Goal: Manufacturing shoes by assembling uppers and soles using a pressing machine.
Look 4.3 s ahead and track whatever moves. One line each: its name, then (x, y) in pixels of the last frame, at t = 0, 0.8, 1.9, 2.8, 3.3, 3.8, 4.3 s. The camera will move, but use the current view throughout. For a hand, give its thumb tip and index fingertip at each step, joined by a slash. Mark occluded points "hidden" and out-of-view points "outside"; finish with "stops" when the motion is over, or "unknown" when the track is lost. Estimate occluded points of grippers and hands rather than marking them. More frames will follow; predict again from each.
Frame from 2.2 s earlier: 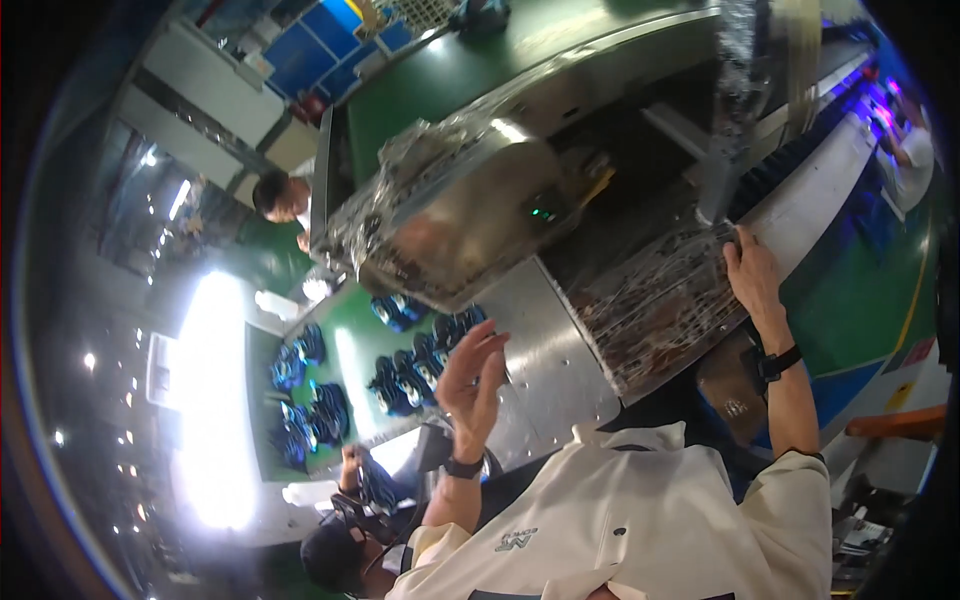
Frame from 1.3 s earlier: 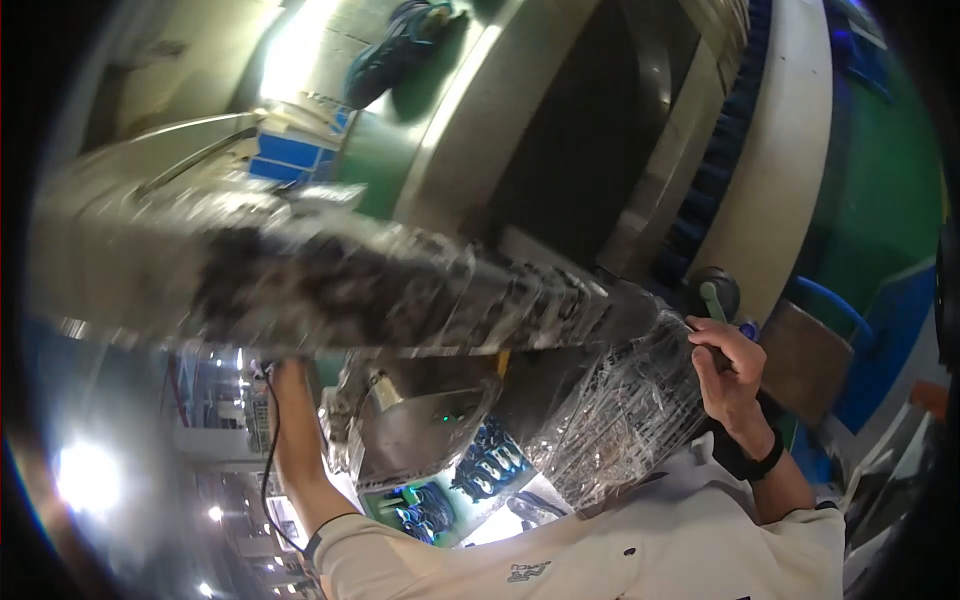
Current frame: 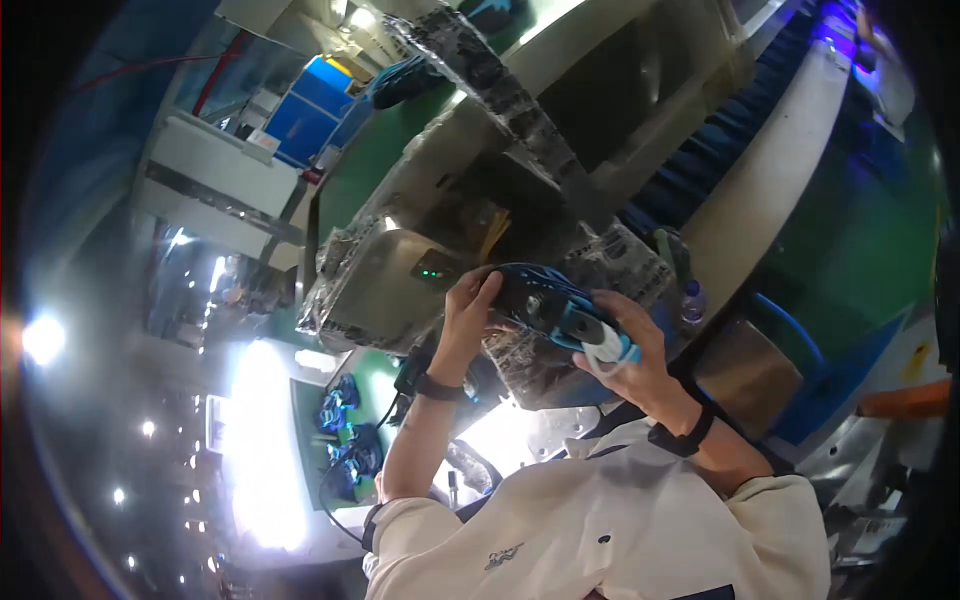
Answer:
black and blue sneaker: (552, 307) (575, 297) (697, 448) hidden hidden hidden hidden
black and blue sneaker: hidden hidden hidden hidden outside (709, 508) (598, 505)
left hand: (495, 272)/(505, 273) (561, 330)/(527, 280) (616, 468)/(662, 392) unknown
right hand: (581, 354)/(598, 297) (607, 316)/(626, 280) (673, 503)/(743, 480) unknown

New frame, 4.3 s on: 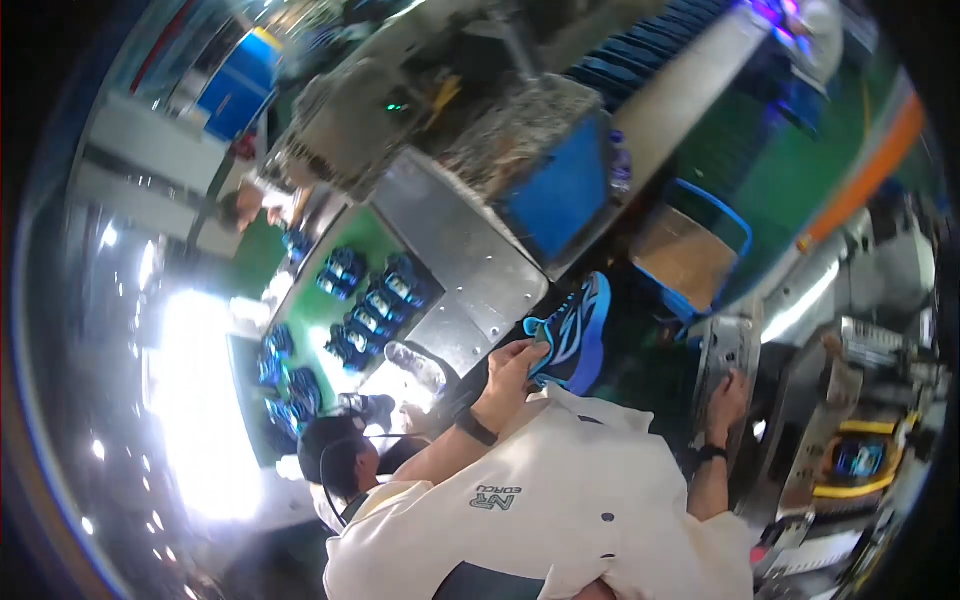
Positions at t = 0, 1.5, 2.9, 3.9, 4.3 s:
black and blue sneaker: (570, 336) (417, 322) stops
black and blue sneaker: (358, 29) (358, 29) (447, 83) outside outside
left hand: (543, 345)/(546, 341) (420, 274)/(397, 270) (428, 164)/(500, 163) (802, 556)/(812, 536) (814, 531)/(818, 522)
right hand: (728, 381)/(733, 372) outside outside outside outside

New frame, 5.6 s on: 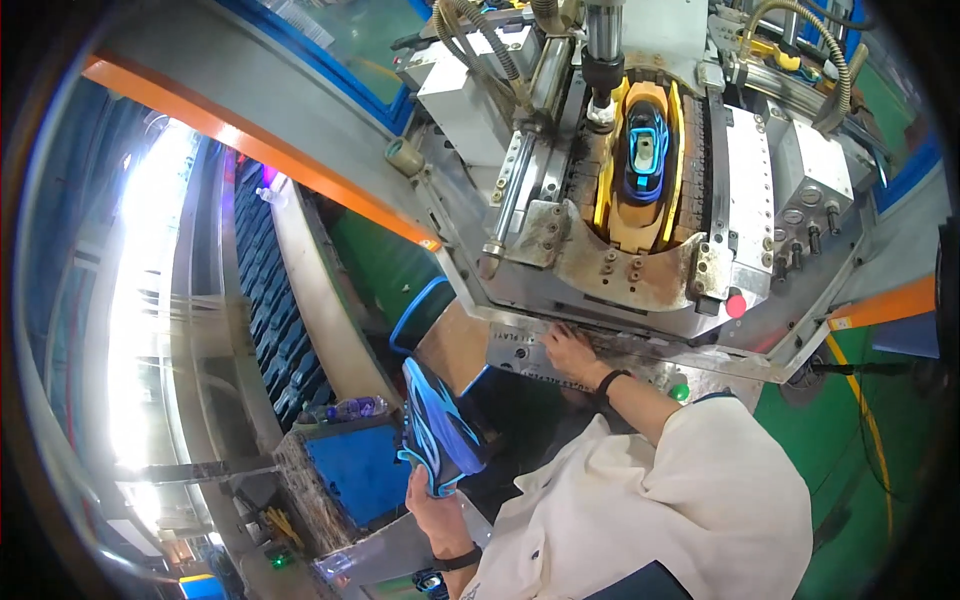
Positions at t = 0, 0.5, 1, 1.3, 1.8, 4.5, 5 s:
black and blue sneaker: (438, 427) (438, 469) (434, 555) (411, 594) outside stops
left hand: (421, 468)/(427, 457) (449, 496)/(446, 489) (451, 561)/(452, 558) (423, 599)/(424, 596) outside (344, 497)/(339, 514) (339, 496)/(334, 510)
right hand: (547, 352)/(545, 341) (560, 335)/(556, 326) outside outside outside unknown

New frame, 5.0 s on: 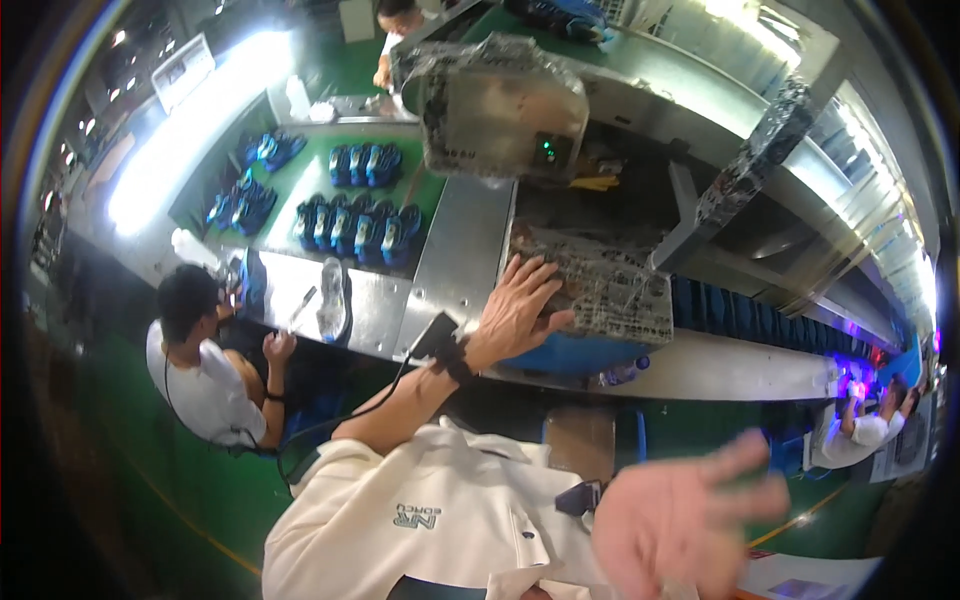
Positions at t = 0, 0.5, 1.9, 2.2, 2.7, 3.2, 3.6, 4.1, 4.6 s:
black and blue sneaker: (558, 16) (558, 16) (582, 17) (622, 243) (624, 280) (611, 254) (630, 256) (605, 541) outside
left hand: (567, 317)/(556, 281) (506, 204)/(587, 221) outside (569, 145)/(565, 158) (577, 269)/(582, 221) (579, 287)/(595, 229) (581, 288)/(592, 241) (587, 478)/(614, 465) outside
right hand: outside/(720, 561) (674, 274)/(676, 277) (659, 294)/(683, 291) (605, 297)/(655, 246) (603, 323)/(641, 289) (623, 268)/(653, 239) (628, 263)/(662, 235) (564, 530)/(627, 557) outside

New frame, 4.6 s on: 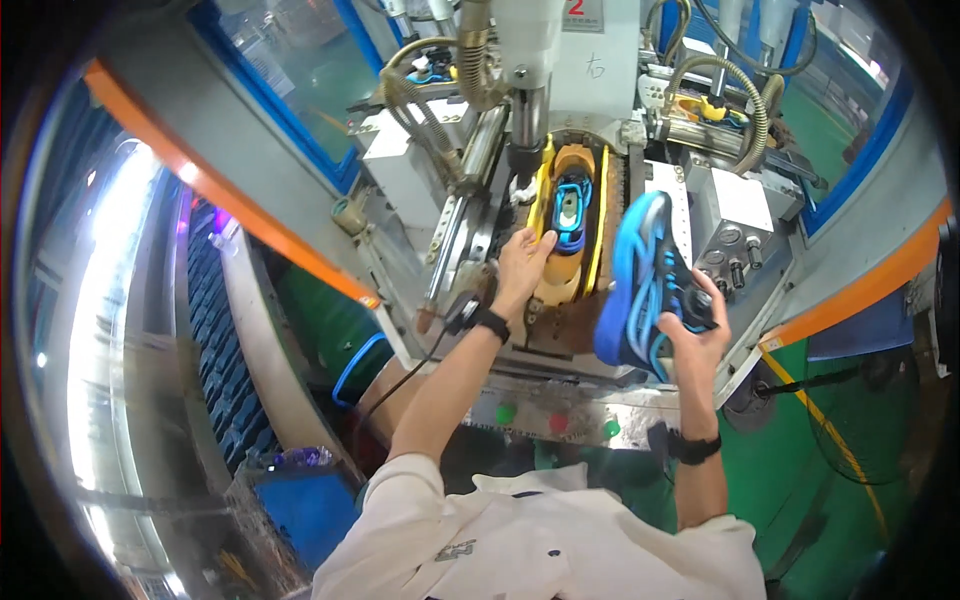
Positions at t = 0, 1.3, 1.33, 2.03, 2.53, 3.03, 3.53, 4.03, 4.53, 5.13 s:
black and blue sneaker: (650, 288) (553, 225) (553, 225) (553, 225) hidden hidden hidden hidden hidden hidden
black and blue sneaker: (570, 210) (381, 478) (390, 478) outside outside outside hidden hidden hidden hidden
water bottle with purple label: (300, 457) (300, 457) (300, 457) (300, 457) (294, 460) (286, 464) (327, 555) (416, 511) (468, 511) (435, 507)
purple bottle cap: (271, 462) (271, 462) (271, 462) (271, 462) (264, 467) (255, 473) (250, 589) (357, 527) (396, 597) outside
left hand: (551, 236)/(533, 228) (388, 509)/(388, 503) (393, 511)/(395, 505) outside outside (384, 593)/(379, 585) (365, 564)/(304, 526) (385, 557)/(335, 529) (418, 571)/(403, 546) (395, 577)/(374, 554)
right hand: (665, 317)/(691, 274) (517, 276)/(514, 258) (510, 305)/(506, 290) (441, 395)/(434, 389) (309, 417)/(302, 416) (282, 452)/(272, 440) (302, 568)/(277, 540) (445, 552)/(408, 509) (502, 540)/(463, 511) (463, 517)/(430, 497)

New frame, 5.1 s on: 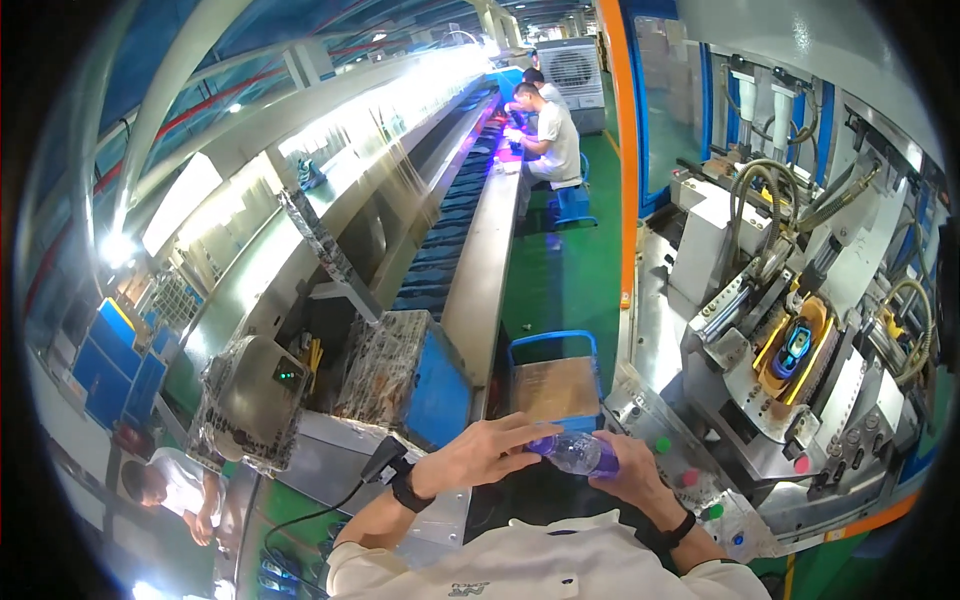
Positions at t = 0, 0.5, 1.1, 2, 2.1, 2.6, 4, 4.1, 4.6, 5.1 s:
water bottle with purple label: (581, 453) (596, 411) (576, 406) (609, 395) (609, 400) (631, 411) (693, 383) (687, 366) (685, 369) (674, 383)
purple bottle cap: (538, 444) (422, 354) (385, 369) stops
left hand: (542, 462)/(559, 424) (431, 363)/(427, 349) (390, 370)/(390, 362) stops
right hand: (595, 476)/(599, 435) (580, 425)/(595, 370) (553, 339)/(552, 287) (598, 254)/(583, 175) (599, 250)/(586, 169) (616, 228)/(602, 139) (649, 190)/(646, 89) (647, 187)/(642, 86) (638, 178)/(628, 68) (636, 165)/(618, 60)

